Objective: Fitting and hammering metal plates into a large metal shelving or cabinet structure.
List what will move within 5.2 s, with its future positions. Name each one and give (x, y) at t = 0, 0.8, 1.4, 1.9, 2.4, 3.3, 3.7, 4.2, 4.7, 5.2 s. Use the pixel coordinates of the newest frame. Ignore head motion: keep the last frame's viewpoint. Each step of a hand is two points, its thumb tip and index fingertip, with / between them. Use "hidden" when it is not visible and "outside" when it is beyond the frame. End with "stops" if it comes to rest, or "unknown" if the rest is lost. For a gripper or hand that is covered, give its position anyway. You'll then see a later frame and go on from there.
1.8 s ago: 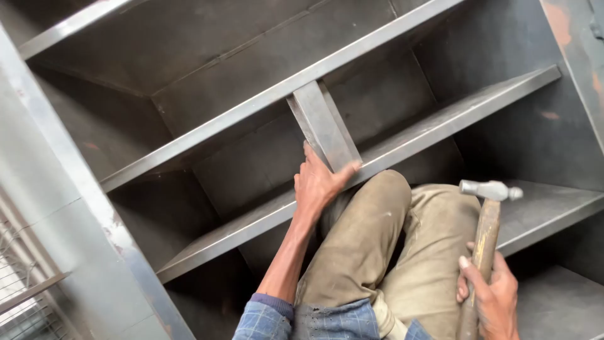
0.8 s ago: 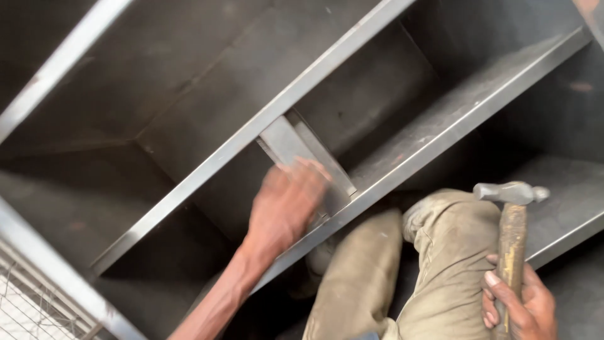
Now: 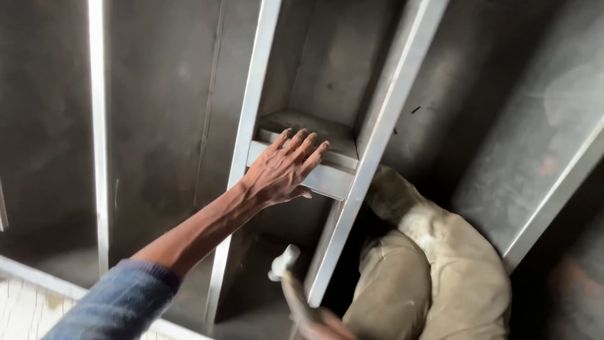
ball-peen hammer with wooden handle: (295, 293) (288, 214) (291, 282) (391, 216) (359, 193) (450, 164) (458, 164) (420, 178) (282, 268) (268, 239)
left hand: (313, 199)/(325, 142) (317, 192)/(321, 136) (328, 199)/(322, 163) (316, 231)/(306, 222) (323, 230)/(309, 223) (238, 179)/(256, 175) (229, 177)/(247, 182) (243, 212)/(250, 202) (290, 270)/(281, 268) (281, 211)/(274, 206)
right hand: (282, 336)/(273, 322) (299, 185)/(304, 181) (298, 290)/(302, 295) (403, 235)/(389, 195) (367, 193)/(338, 204) (463, 189)/(455, 147) (467, 187)/(460, 145) (427, 205)/(419, 165) (298, 208)/(282, 225) (302, 194)/(275, 217)

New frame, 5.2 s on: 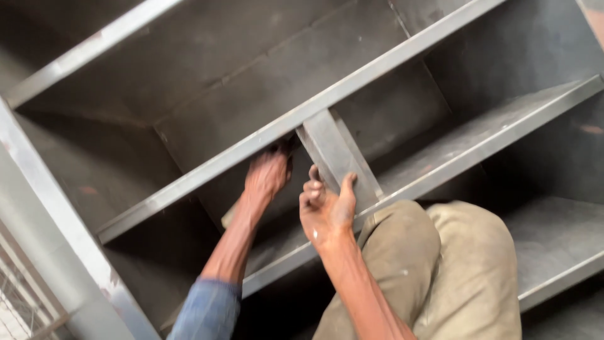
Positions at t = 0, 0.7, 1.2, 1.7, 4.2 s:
ball-peen hammer with wooden handle: (253, 184) (268, 255) (377, 246) (451, 157) outside
left hand: (293, 172)/(287, 162) (274, 222)/(297, 219) (335, 158)/(330, 157) (310, 130)/(321, 145) (330, 255)/(323, 237)
right hand: (360, 178)/(317, 175) (283, 304)/(305, 245) (405, 236)/(404, 196) (453, 172)/(460, 134) unknown

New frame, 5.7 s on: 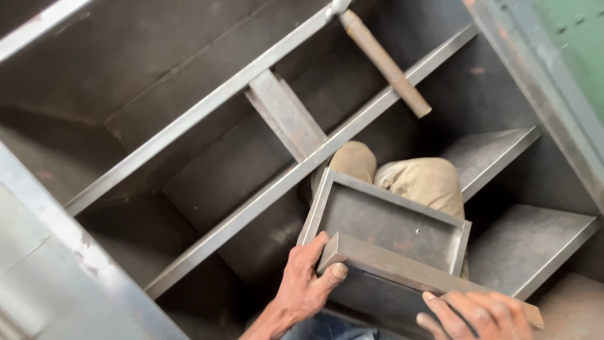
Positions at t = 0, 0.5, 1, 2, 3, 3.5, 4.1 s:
rust-stained metal plate with two holes: (425, 279) (482, 308) (425, 252) (472, 202) (327, 144) (223, 174) (269, 186)
plain pale metal plate: hidden hidden hidden (477, 228) (543, 228) (471, 247) hidden
left hand: (347, 269)/(337, 256) (372, 304)/(368, 285) (404, 296)/(399, 296) (407, 281)/(395, 219) (275, 160)/(263, 151) (154, 202)/(151, 194) (176, 203)/(190, 193)

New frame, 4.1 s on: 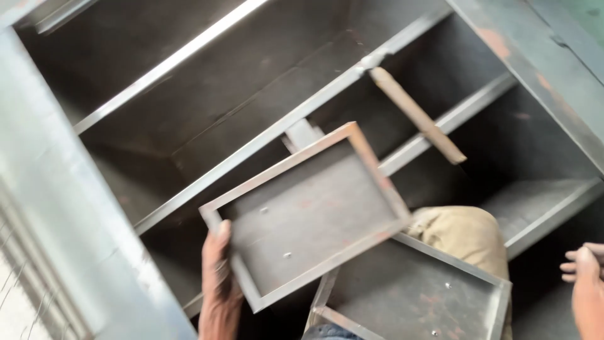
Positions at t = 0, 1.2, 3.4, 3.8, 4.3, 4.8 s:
ball-peen hammer with wooden handle: (412, 111) (412, 111) (412, 111) (412, 111) (412, 111) (398, 110)
rust-stained metal plate with two holes: (307, 215) (325, 258) (556, 270) (441, 311) outside outside
speckled metal plate with two holes: (415, 293) (415, 293) (396, 247) (334, 206) (350, 292) (349, 163)
left hand: (228, 225)/(239, 217) (256, 254)/(287, 255) (318, 264)/(326, 234) (232, 231)/(259, 222) (282, 255)/(305, 226) (330, 171)/(329, 155)
right hand: (568, 255)/(569, 253) (370, 287)/(374, 272) outside/(533, 334) (528, 303)/(527, 284) (442, 284)/(456, 209) (401, 130)/(407, 112)

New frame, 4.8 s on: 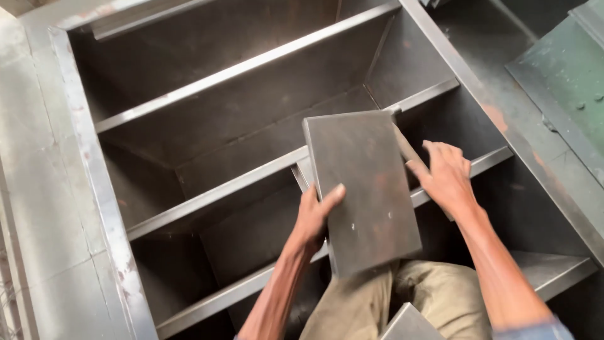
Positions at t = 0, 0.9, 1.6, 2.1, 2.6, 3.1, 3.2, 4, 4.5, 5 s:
ball-peen hammer with wooden handle: (409, 151) (459, 138) (459, 138) (459, 138) (459, 138) (459, 138) (459, 138) (459, 138) (451, 122) (322, 198)
rust-stained metal plate with two holes: (411, 326) (419, 330) (268, 277) (220, 235) (217, 269) (241, 228) (247, 231) (257, 224) (261, 218) (243, 234)
speckled metal plate with two holes: (363, 192) (394, 149) stops
left hand: (345, 196)/(343, 182) (342, 210)/(339, 209) (239, 290)/(252, 269) (230, 277)/(218, 245) (203, 281)/(187, 245) (204, 231)/(218, 228) (206, 229)/(219, 225) (224, 247)/(218, 251) (219, 247)/(214, 257) (221, 250)/(214, 257)
right hand: (410, 169)/(417, 154) outside/(437, 329) (383, 223)/(389, 209) (312, 327)/(315, 301) (310, 251)/(323, 220) (329, 217)/(324, 201) (330, 219)/(325, 204) (334, 218)/(332, 204) (442, 145)/(459, 123) unknown

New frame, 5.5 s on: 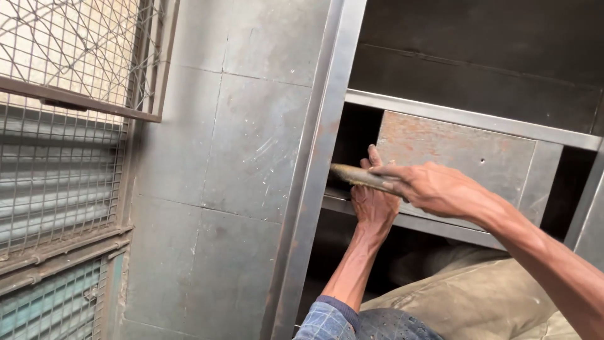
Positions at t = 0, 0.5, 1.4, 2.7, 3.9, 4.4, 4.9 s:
ball-peen hammer with wooden handle: (377, 180) (443, 169) (461, 174) (595, 236) outside hidden hidden
rust-stained metal plate with two holes: (453, 165) (458, 177) (464, 184) (444, 188) (445, 187) (451, 185) (457, 184)
left hand: (394, 168)/(370, 147) (397, 171)/(374, 154) (400, 175)/(377, 168) (387, 120)/(387, 134) (397, 114)/(397, 129) (385, 115)/(394, 129) (396, 118)/(393, 141)
right hand: (385, 186)/(377, 169) (438, 182)/(429, 160) (459, 214)/(458, 182) (573, 339)/outside (530, 185)/(538, 200) (527, 184)/(539, 197) unknown

